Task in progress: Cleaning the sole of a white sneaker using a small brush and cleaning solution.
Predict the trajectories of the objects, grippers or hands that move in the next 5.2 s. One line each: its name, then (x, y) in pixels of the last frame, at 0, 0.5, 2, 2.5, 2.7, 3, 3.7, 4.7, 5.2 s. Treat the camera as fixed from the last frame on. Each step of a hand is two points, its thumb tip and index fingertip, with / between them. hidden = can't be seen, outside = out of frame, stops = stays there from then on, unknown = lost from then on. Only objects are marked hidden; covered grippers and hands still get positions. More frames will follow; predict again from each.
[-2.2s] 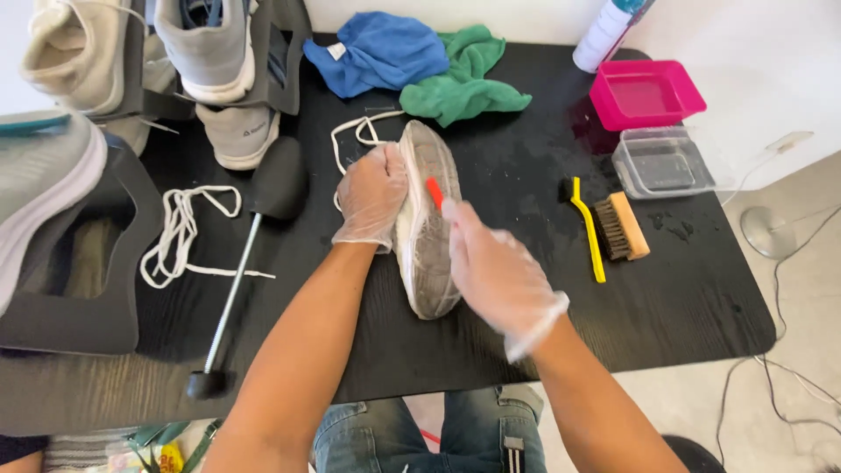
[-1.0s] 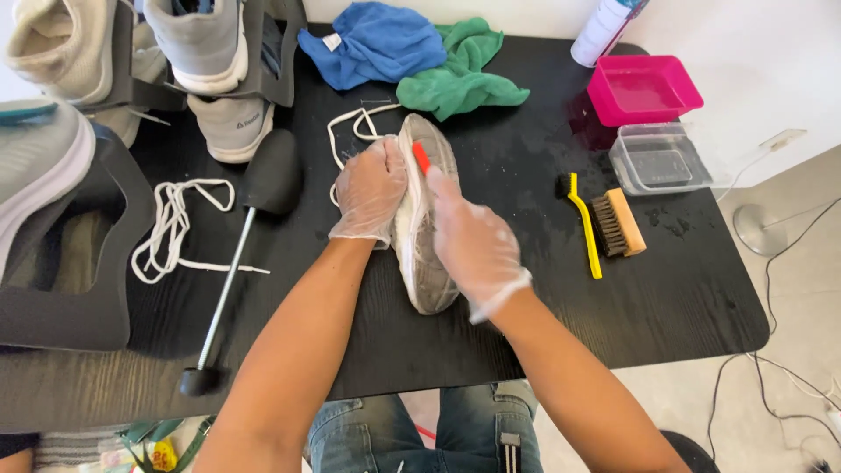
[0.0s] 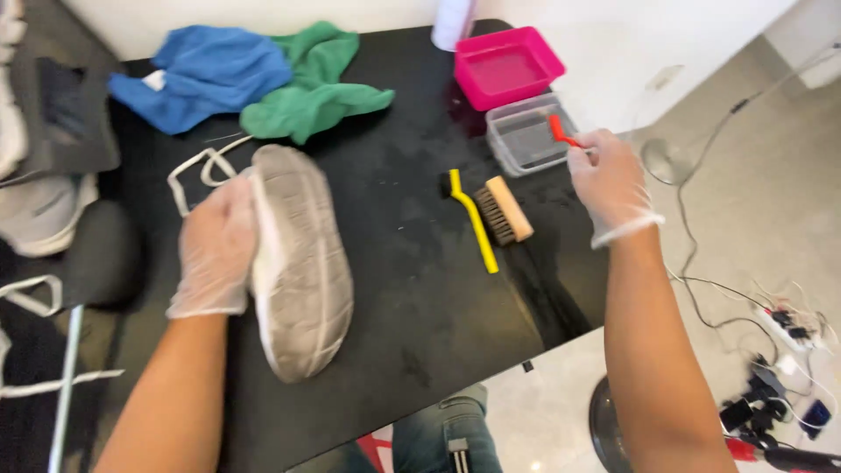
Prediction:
white sneaker: (297, 263) (300, 263) (314, 257) (316, 256) (315, 258) (315, 256) (319, 260) (324, 254) (319, 252)
small red brush: (570, 139) (569, 131) (323, 250) (316, 237) (305, 186) (315, 209) (324, 201) (318, 206) (311, 194)
left hand: (244, 181)/(254, 185) (249, 177)/(246, 185) (270, 183)/(276, 210) (276, 186)/(282, 210) (275, 186)/(281, 212) (279, 186)/(285, 217) (280, 189)/(281, 218) (285, 190)/(280, 223) (271, 188)/(276, 222)
right hand: (569, 157)/(570, 147) (576, 143)/(574, 134) (335, 254)/(317, 241) (330, 229)/(310, 232) (319, 202)/(311, 200) (324, 208)/(327, 225) (329, 215)/(332, 218) (323, 220)/(316, 209) (323, 207)/(315, 192)

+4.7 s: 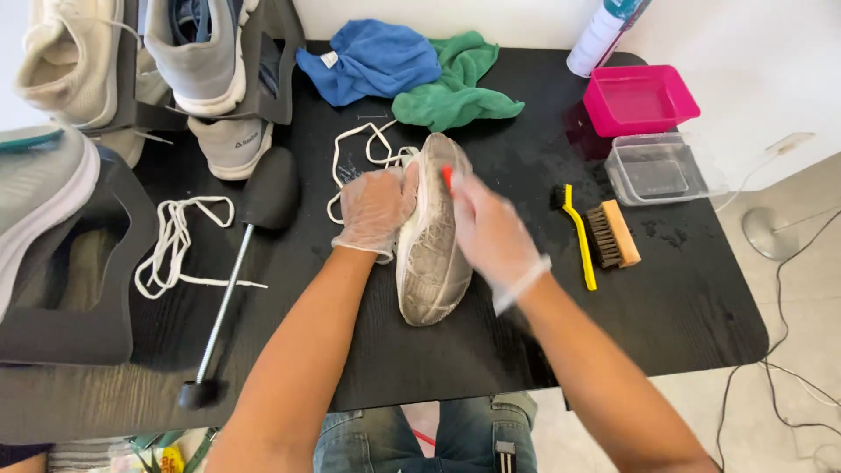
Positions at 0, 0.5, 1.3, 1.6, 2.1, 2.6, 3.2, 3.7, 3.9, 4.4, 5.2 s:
white sneaker: (432, 231) (434, 227) (406, 245) (428, 254) (429, 251) (432, 252) (427, 255) (419, 267) (429, 278) (476, 296) (474, 300)
small red brush: (451, 185) (450, 173) (467, 208) (480, 217) (466, 207) (461, 181) (456, 210) (457, 213) (496, 212) (500, 227) (468, 182)
left hand: (418, 167)/(400, 195) (414, 161)/(402, 193) (419, 192)/(400, 143) (432, 179)/(398, 171) (424, 177)/(399, 162) (423, 173)/(399, 164) (420, 177)/(401, 165) (449, 236)/(433, 165) (457, 253)/(435, 180) (501, 264)/(448, 210) (500, 263)/(444, 206)
right hand: (455, 198)/(445, 188) (460, 187)/(451, 173) (472, 226)/(467, 204) (483, 228)/(478, 207) (469, 219)/(463, 210) (469, 191)/(454, 191) (463, 225)/(452, 212) (464, 224)/(460, 208) (498, 223)/(492, 204) (507, 239)/(491, 223) (483, 191)/(464, 184)

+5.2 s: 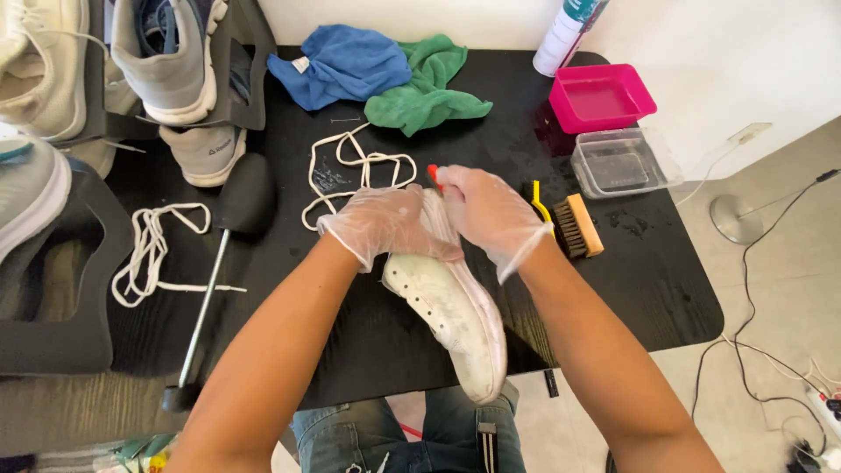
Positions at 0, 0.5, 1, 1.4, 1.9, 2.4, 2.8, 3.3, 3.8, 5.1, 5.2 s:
white sneaker: (447, 292) (436, 293) (425, 294) (416, 299) (414, 299) (416, 297) (415, 278) (386, 223) (360, 209) (378, 161) (380, 166)
small red brush: (438, 180) (432, 190) (442, 250) (433, 229) (448, 275) (453, 280) (431, 215) (435, 241) (415, 226) (402, 207) (406, 213)
left hand: (468, 256)/(416, 204) (453, 261)/(407, 211) (456, 264)/(419, 208) (429, 274)/(393, 193) (415, 277)/(396, 203) (415, 277)/(392, 201) (415, 261)/(384, 192) (399, 253)/(367, 206) (354, 206)/(363, 213) (369, 172)/(363, 175) (368, 177)/(363, 180)
right hand: (452, 188)/(434, 181) (443, 202)/(431, 198) (456, 253)/(438, 245) (441, 240)/(432, 233) (453, 282)/(443, 270) (459, 284)/(448, 278) (439, 222)/(429, 214) (439, 248)/(431, 236) (422, 225)/(407, 216) (406, 214)/(398, 198) (408, 215)/(400, 199)

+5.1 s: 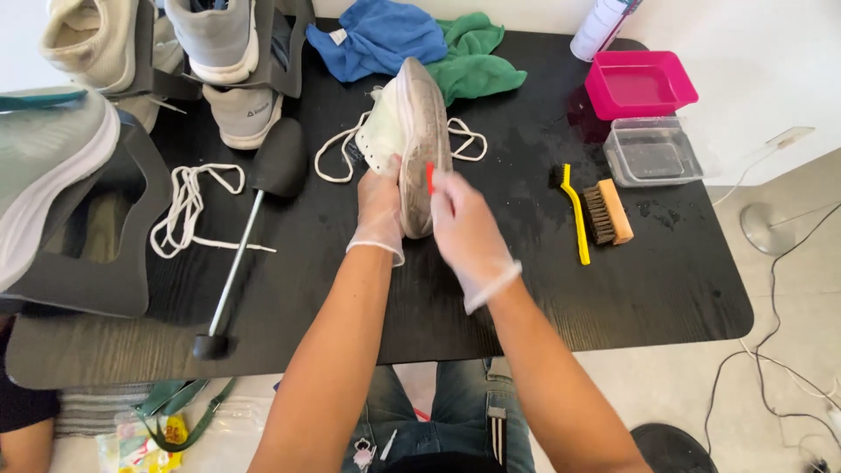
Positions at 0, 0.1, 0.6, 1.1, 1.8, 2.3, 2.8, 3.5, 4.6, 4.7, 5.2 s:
small red brush: (432, 185) (434, 191) (424, 165) (421, 148) (418, 187) (442, 180) (449, 169) (510, 214) (720, 149) stops
small yellow brush: (577, 212) (577, 212) (577, 212) (577, 212) (577, 212) (577, 212) (577, 212) (577, 212) (577, 212) (574, 208) (612, 211)
left hand: (400, 151)/(392, 155) (398, 156)/(392, 160) (393, 157)/(390, 158) (395, 155)/(387, 147) (395, 155)/(391, 153) (396, 159)/(389, 158) (397, 160)/(392, 162) (400, 155)/(394, 157) (394, 163)/(389, 176) stops
right hand: (436, 191)/(428, 177) (437, 193)/(430, 179) (430, 180)/(425, 169) (427, 162)/(419, 152) (418, 194)/(412, 177) (436, 189)/(428, 170) (439, 189)/(428, 171) (497, 222)/(491, 209) (585, 224)/(595, 226) (572, 243)/(580, 233) (621, 238)/(621, 224)

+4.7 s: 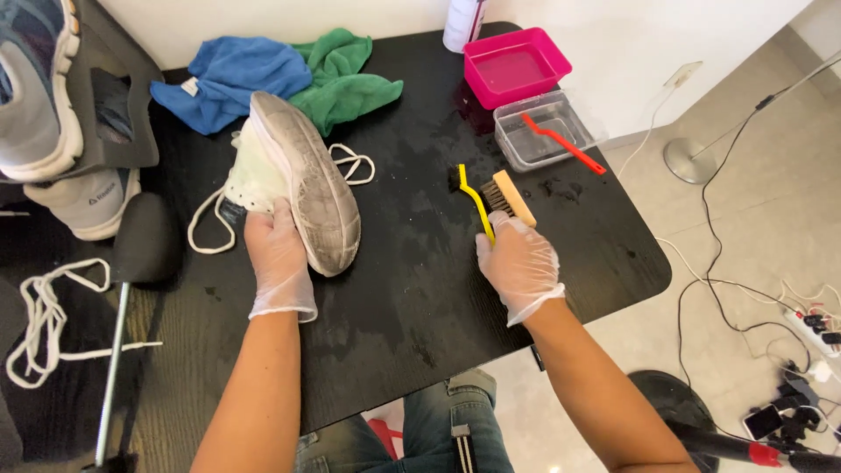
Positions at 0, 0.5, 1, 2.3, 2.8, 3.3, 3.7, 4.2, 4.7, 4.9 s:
small yellow brush: (477, 202) (509, 199) (563, 126) (544, 59) (521, 81) (541, 113) (379, 227) (338, 227) (328, 249) (323, 172)
left hand: (283, 203)/(288, 214) (285, 203)/(288, 216) (285, 207)/(286, 212) (287, 206)/(278, 199) (292, 209)/(281, 203) (299, 193)/(294, 190) (292, 193)/(277, 190) (288, 196)/(282, 192) (289, 198)/(285, 191) (291, 198)/(284, 184)
right hand: (484, 238)/(492, 225) (522, 225)/(523, 209) (574, 145)/(575, 131) (549, 77)/(552, 63) (531, 90)/(532, 80) (539, 119)/(533, 123) (399, 247)/(396, 253) (342, 252)/(336, 222) (340, 272)/(328, 234) (337, 202)/(326, 169)

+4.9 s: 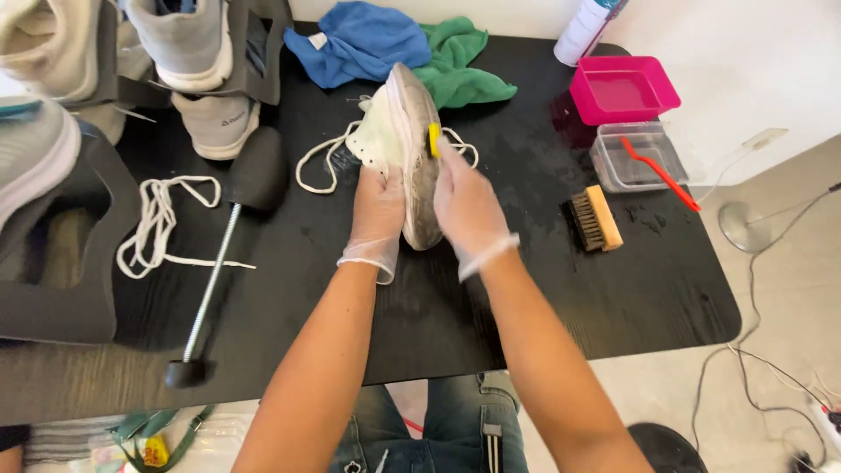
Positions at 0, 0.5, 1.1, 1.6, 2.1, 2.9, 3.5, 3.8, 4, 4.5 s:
white sneaker: (406, 150) (403, 151) (401, 153) (396, 157) (394, 199) stops
small yellow brush: (436, 147) (437, 132) (432, 130) (427, 120) (435, 152) (423, 150) (408, 192) (451, 140) (362, 259) (424, 157)
left hand: (394, 165)/(386, 151) (393, 168)/(393, 161) (405, 167)/(406, 179) (386, 168)/(382, 198) (368, 205)/(370, 218) (378, 199)/(381, 216) (380, 198)/(382, 217) (377, 198)/(379, 215) (378, 202)/(378, 216) (373, 190)/(378, 208)
right hand: (447, 178)/(440, 145) (449, 158)/(441, 130) (437, 162)/(425, 128) (441, 152)/(427, 117) (455, 184)/(439, 152) (447, 175)/(437, 158) (436, 219)/(425, 212) (465, 176)/(457, 156) (393, 267)/(407, 270) (454, 184)/(428, 163)

